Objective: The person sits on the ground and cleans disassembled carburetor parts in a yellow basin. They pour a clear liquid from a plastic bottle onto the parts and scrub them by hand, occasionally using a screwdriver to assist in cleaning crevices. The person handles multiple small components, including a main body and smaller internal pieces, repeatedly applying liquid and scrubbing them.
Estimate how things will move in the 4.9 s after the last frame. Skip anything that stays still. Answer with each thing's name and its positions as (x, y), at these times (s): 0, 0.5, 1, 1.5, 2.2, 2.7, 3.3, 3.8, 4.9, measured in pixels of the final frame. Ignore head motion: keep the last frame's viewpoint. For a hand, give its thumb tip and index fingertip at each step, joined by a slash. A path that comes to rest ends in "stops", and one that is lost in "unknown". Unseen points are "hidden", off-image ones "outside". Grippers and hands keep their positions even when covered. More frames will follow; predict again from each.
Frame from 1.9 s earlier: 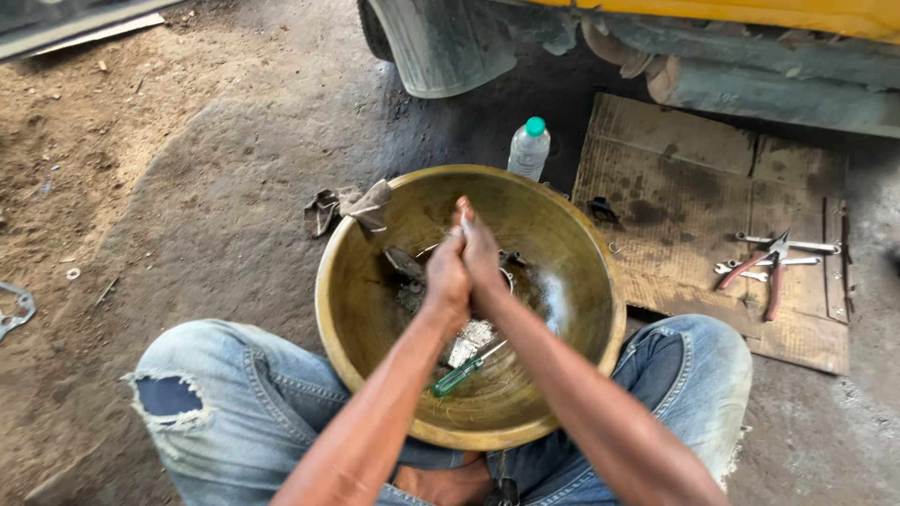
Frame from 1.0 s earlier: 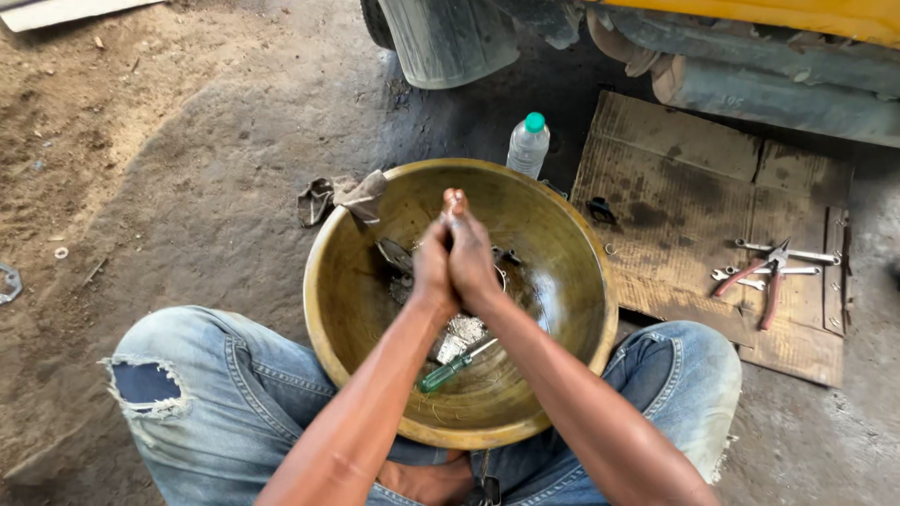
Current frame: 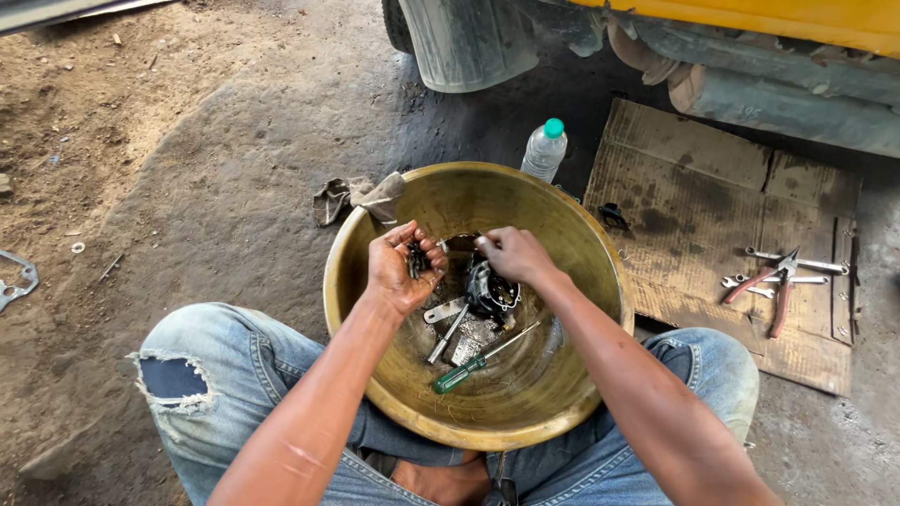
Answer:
handful of small dark screws: (416, 259) (399, 257) (396, 262) (403, 258) (411, 254) (414, 254) (391, 252) (442, 250) hidden
round metal carburetor body: (492, 288) (485, 325) stops
green-handled screwdriver: (475, 364) (451, 370) (449, 358) stops
metal T-handle socket wrench: (449, 335) (430, 326) (420, 316) stops
left hand: (411, 222)/(414, 235) (393, 218)/(387, 243) (393, 225)/(396, 244) (391, 221)/(407, 233) (393, 231)/(418, 227) (405, 231)/(426, 235) (385, 224)/(397, 232) (436, 218)/(451, 208) (482, 223)/(487, 210)
right hand: (473, 236)/(479, 234) (522, 309)/(537, 319) (461, 255)/(462, 245) (477, 243)/(473, 232) (478, 268)/(487, 262) (449, 227)/(444, 218) (419, 223)/(421, 234) (446, 226)/(437, 226) (499, 217)/(471, 209)

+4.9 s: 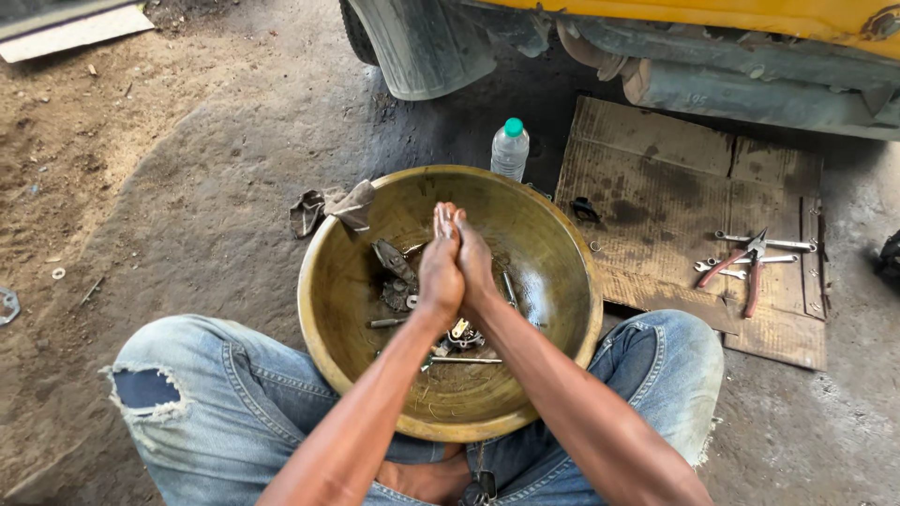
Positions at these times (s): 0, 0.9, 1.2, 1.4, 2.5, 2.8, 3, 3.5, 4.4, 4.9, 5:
clear plastic bottle with green cap: (509, 150) (509, 150) (509, 150) (509, 150) (509, 150) (509, 150) (509, 150) (509, 150) (506, 159) (501, 206) (511, 205)
handful of small dark screws: hidden (442, 243) hidden hidden hidden hidden (434, 259) (414, 259) (406, 258) (434, 272) (432, 271)
left hand: (447, 227)/(454, 214) (434, 201)/(461, 183) (435, 213)/(456, 205) (435, 220)/(458, 225) (430, 228)/(453, 217) (431, 229)/(450, 214) (428, 232)/(447, 223) (403, 241)/(414, 238) (386, 231)/(412, 230) (419, 249)/(446, 247) (419, 250)/(441, 250)
right hand: (464, 220)/(439, 214) (449, 209)/(434, 178) (454, 219)/(444, 202) (441, 230)/(442, 205) (436, 237)/(437, 208) (430, 232)/(431, 203) (443, 210)/(434, 186) (466, 245)/(459, 242) (518, 142)/(497, 163) (502, 233)/(501, 172) (510, 232)/(508, 175)

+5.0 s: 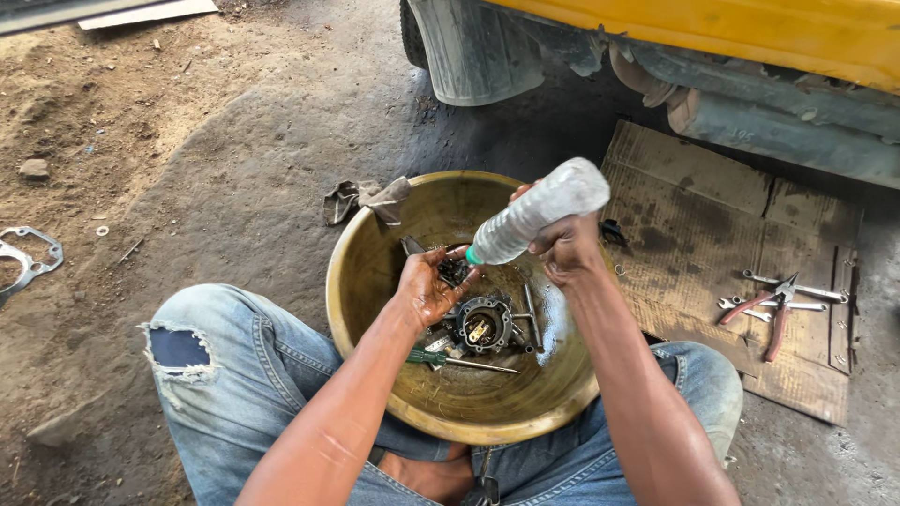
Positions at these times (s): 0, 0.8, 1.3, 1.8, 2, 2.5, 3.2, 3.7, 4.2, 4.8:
clear plastic bottle with green cap: (540, 212) (555, 219) (568, 211) stops
handful of small dark screws: (451, 271) (449, 271) (448, 270) (447, 268) (447, 267) (430, 262) (427, 255) (441, 256) (455, 258) (449, 258)
left hand: (441, 250)/(462, 251) (441, 237)/(445, 257) (443, 232)/(441, 254) (434, 230)/(440, 248) (438, 238)/(452, 247) (418, 229)/(427, 243) (420, 229)/(423, 241) (437, 230)/(439, 248) (445, 237)/(459, 244) (453, 226)/(459, 246)
right hand: (535, 239)/(539, 184) (558, 233)/(567, 186) (568, 238)/(580, 179) (573, 230)/(586, 178) stops

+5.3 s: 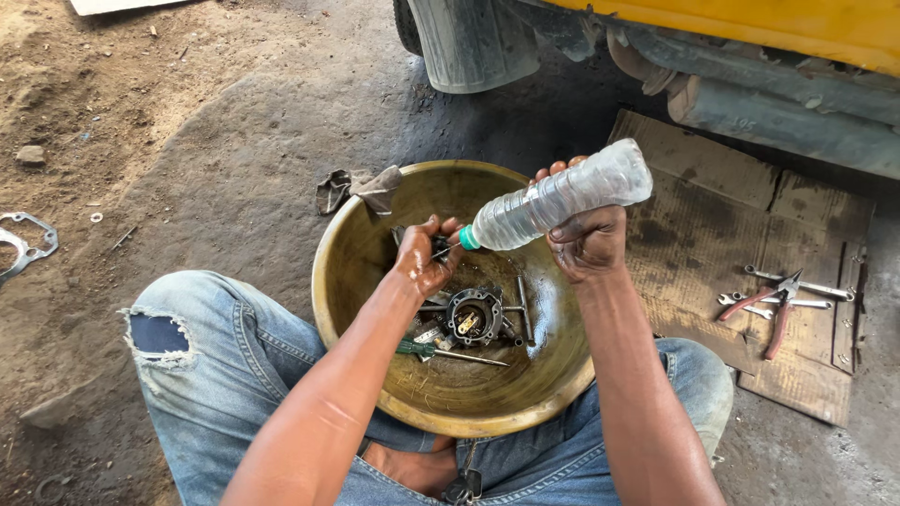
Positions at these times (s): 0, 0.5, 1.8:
clear plastic bottle with green cap: (557, 197) (556, 198) (565, 174)
left hand: (427, 218)/(430, 232) (429, 218)/(436, 225) (440, 205)/(444, 213)
right hand: (561, 224)/(576, 166) (561, 224)/(577, 168) (561, 187)/(587, 168)

